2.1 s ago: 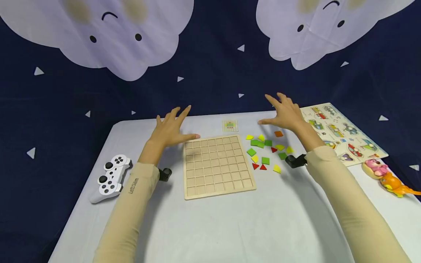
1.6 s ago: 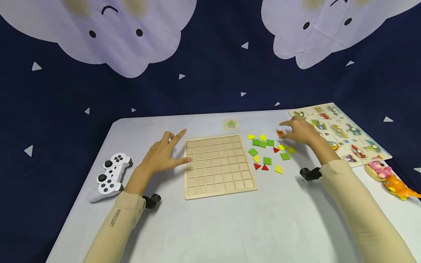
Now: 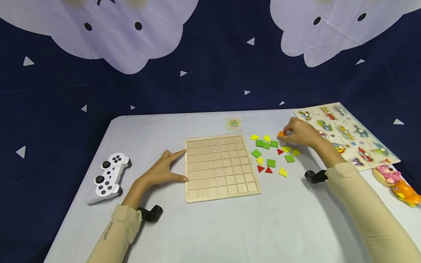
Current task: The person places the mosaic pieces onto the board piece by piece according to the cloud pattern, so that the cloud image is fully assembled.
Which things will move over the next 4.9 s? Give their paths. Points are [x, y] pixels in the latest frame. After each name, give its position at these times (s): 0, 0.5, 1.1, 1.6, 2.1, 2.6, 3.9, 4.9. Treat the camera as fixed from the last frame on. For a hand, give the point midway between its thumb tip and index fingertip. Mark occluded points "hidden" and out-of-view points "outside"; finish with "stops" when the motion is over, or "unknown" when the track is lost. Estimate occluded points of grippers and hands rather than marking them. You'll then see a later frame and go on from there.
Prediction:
orange square tile: [281, 134] [251, 138] [221, 146] [216, 147] stops
right hand: [283, 137] [253, 140] [223, 148] [217, 148] [216, 149] [226, 139] [256, 137] [257, 136]

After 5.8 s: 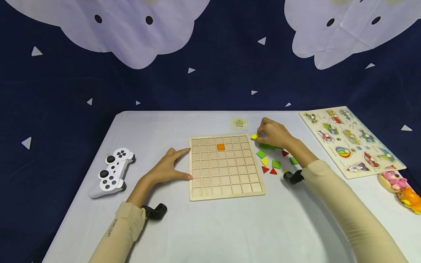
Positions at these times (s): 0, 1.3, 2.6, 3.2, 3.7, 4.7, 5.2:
yellow quarter-circle tile: [254, 137] [221, 144] [212, 148] stops
right hand: [258, 139] [224, 146] [213, 148] [227, 142] [251, 151] [267, 161] [268, 165]

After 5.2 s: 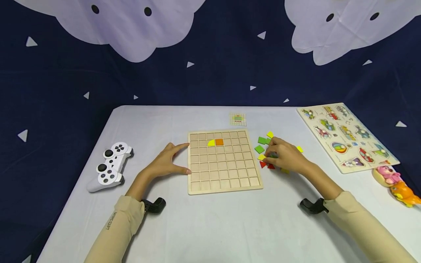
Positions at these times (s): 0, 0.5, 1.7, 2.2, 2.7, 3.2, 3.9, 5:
yellow quarter-circle tile: [261, 157] [260, 157] [264, 158] [264, 158] [257, 154] [237, 153] [221, 152] [203, 150]
right hand: [266, 160] [263, 159] [266, 159] [266, 160] [259, 157] [239, 154] [224, 154] [205, 152]

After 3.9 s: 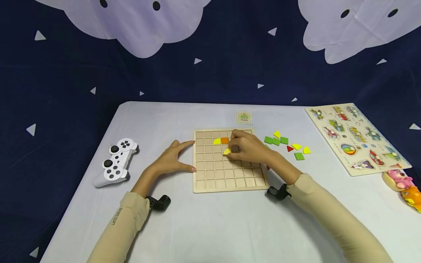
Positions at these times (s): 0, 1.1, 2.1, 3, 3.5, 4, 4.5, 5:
yellow quarter-circle tile: [227, 151] [208, 149] stops
right hand: [229, 153] [210, 150] [214, 148] [269, 128] [278, 134] stops

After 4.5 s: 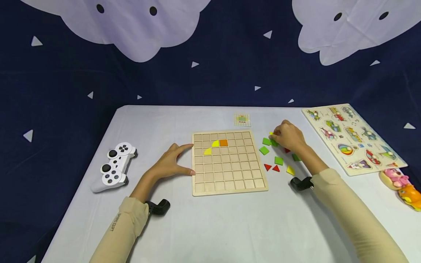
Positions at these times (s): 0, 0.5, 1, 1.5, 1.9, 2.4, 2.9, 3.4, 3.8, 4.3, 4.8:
yellow quarter-circle tile: [272, 134] [271, 136] [266, 133] [267, 133] [261, 132] [240, 141] [223, 151] [213, 157] [209, 158] stops
right hand: [274, 136] [277, 135] [271, 135] [271, 135] [265, 136] [244, 145] [227, 153] [217, 159] [212, 160] stops

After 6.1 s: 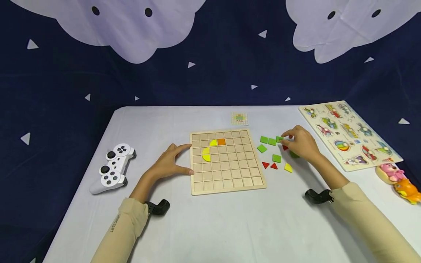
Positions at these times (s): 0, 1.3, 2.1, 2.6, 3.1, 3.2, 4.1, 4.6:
yellow quarter-circle tile: hidden [290, 144] [289, 141] [273, 138] [253, 137] [249, 137] [230, 139] [228, 140]
right hand: [283, 139] [292, 146] [290, 143] [275, 140] [255, 139] [251, 139] [231, 142] [230, 142]

